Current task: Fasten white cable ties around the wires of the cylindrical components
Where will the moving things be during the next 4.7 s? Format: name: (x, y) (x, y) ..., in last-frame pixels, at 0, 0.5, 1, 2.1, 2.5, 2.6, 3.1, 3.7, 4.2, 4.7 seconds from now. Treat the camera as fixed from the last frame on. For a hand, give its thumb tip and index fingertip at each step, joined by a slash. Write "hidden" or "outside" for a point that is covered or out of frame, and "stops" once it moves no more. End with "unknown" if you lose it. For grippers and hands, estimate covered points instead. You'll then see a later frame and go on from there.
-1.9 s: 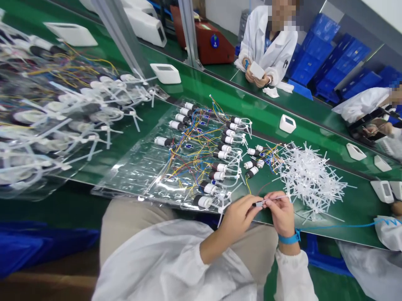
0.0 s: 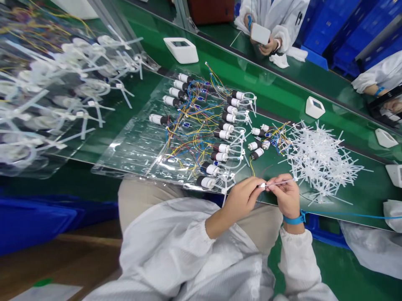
white cable tie: (283, 182) (284, 182) (285, 183) (284, 183) (281, 184) (282, 183) (278, 184) (290, 191) (293, 180) (295, 181)
left hand: (261, 187)/(266, 187) (261, 187)/(267, 186) (262, 188)/(267, 185) (260, 186)/(266, 186) (261, 187)/(264, 185) (261, 187)/(264, 186) (261, 188)/(262, 189) (266, 193)/(263, 186) (266, 190)/(263, 186) (269, 177)/(271, 164)
right hand: (269, 186)/(276, 183) (266, 185)/(271, 181) (267, 186)/(269, 182) (264, 185)/(264, 186) (267, 185)/(267, 185) (267, 186)/(267, 185) (264, 187)/(263, 187) (269, 192)/(267, 188) (290, 183)/(289, 168) (297, 181)/(288, 178)

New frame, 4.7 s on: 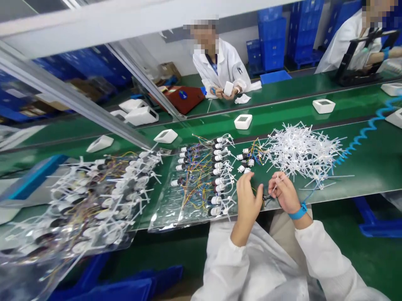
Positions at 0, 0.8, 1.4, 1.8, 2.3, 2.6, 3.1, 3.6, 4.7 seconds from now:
black and white cylindrical component with wires: (256, 191) (256, 182) (260, 186) (260, 186) (262, 188) (262, 188) (260, 186) (261, 188) (264, 191)
left hand: (259, 185)/(254, 174) (256, 185)/(257, 177) (265, 188)/(265, 184) (263, 189)/(266, 185) (265, 189)/(267, 189) (266, 189)/(267, 189) (264, 188)/(266, 186) (266, 189)/(267, 190) (268, 193)/(268, 193)
right hand: (275, 178)/(274, 179) (266, 183)/(269, 181) (266, 183)/(272, 182) (265, 182)/(272, 181) (265, 185)/(272, 182) (265, 186)/(271, 180) (264, 190)/(269, 175) (265, 185)/(271, 183) (266, 188)/(268, 187)

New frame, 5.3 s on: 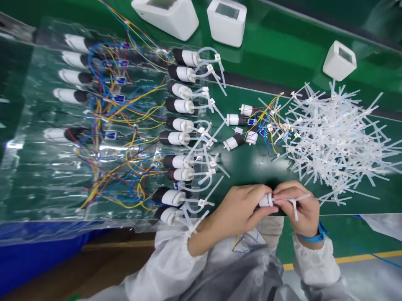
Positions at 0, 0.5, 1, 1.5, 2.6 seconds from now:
black and white cylindrical component with wires: (265, 201) (267, 198) (269, 190) (268, 192) (263, 190)
left hand: (277, 208)/(271, 203) (278, 207)/(269, 204) (281, 202)/(270, 198) (285, 204)/(267, 198) (267, 194)/(272, 172)
right hand: (274, 200)/(272, 200) (277, 199)/(276, 199) (279, 194)/(276, 194) (273, 200)/(275, 199) (273, 200)/(272, 192)

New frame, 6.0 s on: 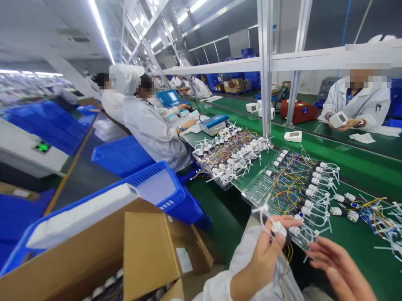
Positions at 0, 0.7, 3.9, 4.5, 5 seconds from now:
black and white cylindrical component with wires: (280, 232) (258, 192) (254, 195) stops
white cable tie: (263, 212) (249, 180) (245, 185) stops
black and white cylindrical component with wires: (352, 216) hidden outside outside outside
left hand: (280, 231)/(289, 224) (251, 193)/(254, 189) (268, 237)/(260, 216) (288, 275)/(299, 267) (347, 293)/(360, 276)

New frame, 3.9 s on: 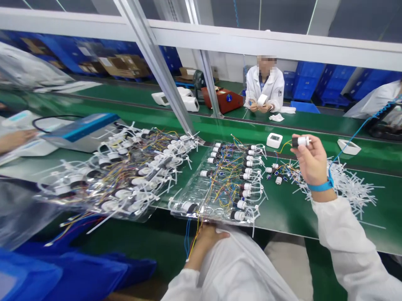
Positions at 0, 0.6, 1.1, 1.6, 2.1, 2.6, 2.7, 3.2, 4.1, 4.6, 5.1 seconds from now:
black and white cylindrical component with wires: (301, 142) (335, 143) (305, 184) (298, 205) (299, 202) (297, 207) (296, 209) (296, 206) (287, 196) (291, 205) (290, 214)
left hand: (225, 235)/(212, 220) (245, 257)/(253, 243) (283, 238)/(287, 220) (278, 218)/(288, 209) (281, 220)/(287, 213) (284, 224)/(288, 218) (286, 223)/(289, 216) (285, 209)/(287, 206) (280, 203)/(281, 203) (280, 200)/(282, 204) (283, 201)/(283, 204)
right hand: (297, 148)/(301, 142) (331, 150)/(334, 136) (302, 187)/(304, 177) (294, 209)/(292, 201) (293, 208)/(291, 199) (292, 213)/(291, 203) (293, 215)/(291, 203) (293, 211)/(294, 203) (309, 198)/(303, 194) (303, 196)/(298, 192) (310, 201)/(302, 196)

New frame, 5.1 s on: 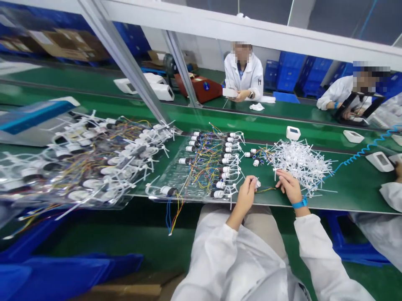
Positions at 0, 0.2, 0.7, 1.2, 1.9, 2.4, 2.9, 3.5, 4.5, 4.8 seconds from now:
black and white cylindrical component with wires: (257, 184) (257, 184) (256, 184) (257, 185) (258, 186) (258, 187) (259, 187) (261, 190) (261, 190) (262, 194)
white cable tie: (277, 174) (277, 177) (268, 179) (265, 181) (271, 176) (271, 178) (272, 178) (273, 181) (273, 181) (273, 185)
left hand: (256, 178)/(257, 181) (256, 180)/(258, 183) (256, 181)/(258, 181) (262, 187)/(257, 183) (261, 187)/(259, 185) (262, 187)/(261, 186) (263, 188)/(261, 187) (265, 191)/(263, 190) (266, 192)/(263, 191) (267, 196)/(264, 193)
right hand: (279, 177)/(274, 174) (279, 179)/(275, 177) (268, 182)/(272, 182) (262, 185)/(263, 183) (266, 181)/(269, 181) (264, 183)/(269, 183) (264, 184)/(269, 183) (263, 187)/(268, 181) (265, 187)/(265, 189) (265, 190)/(263, 191)

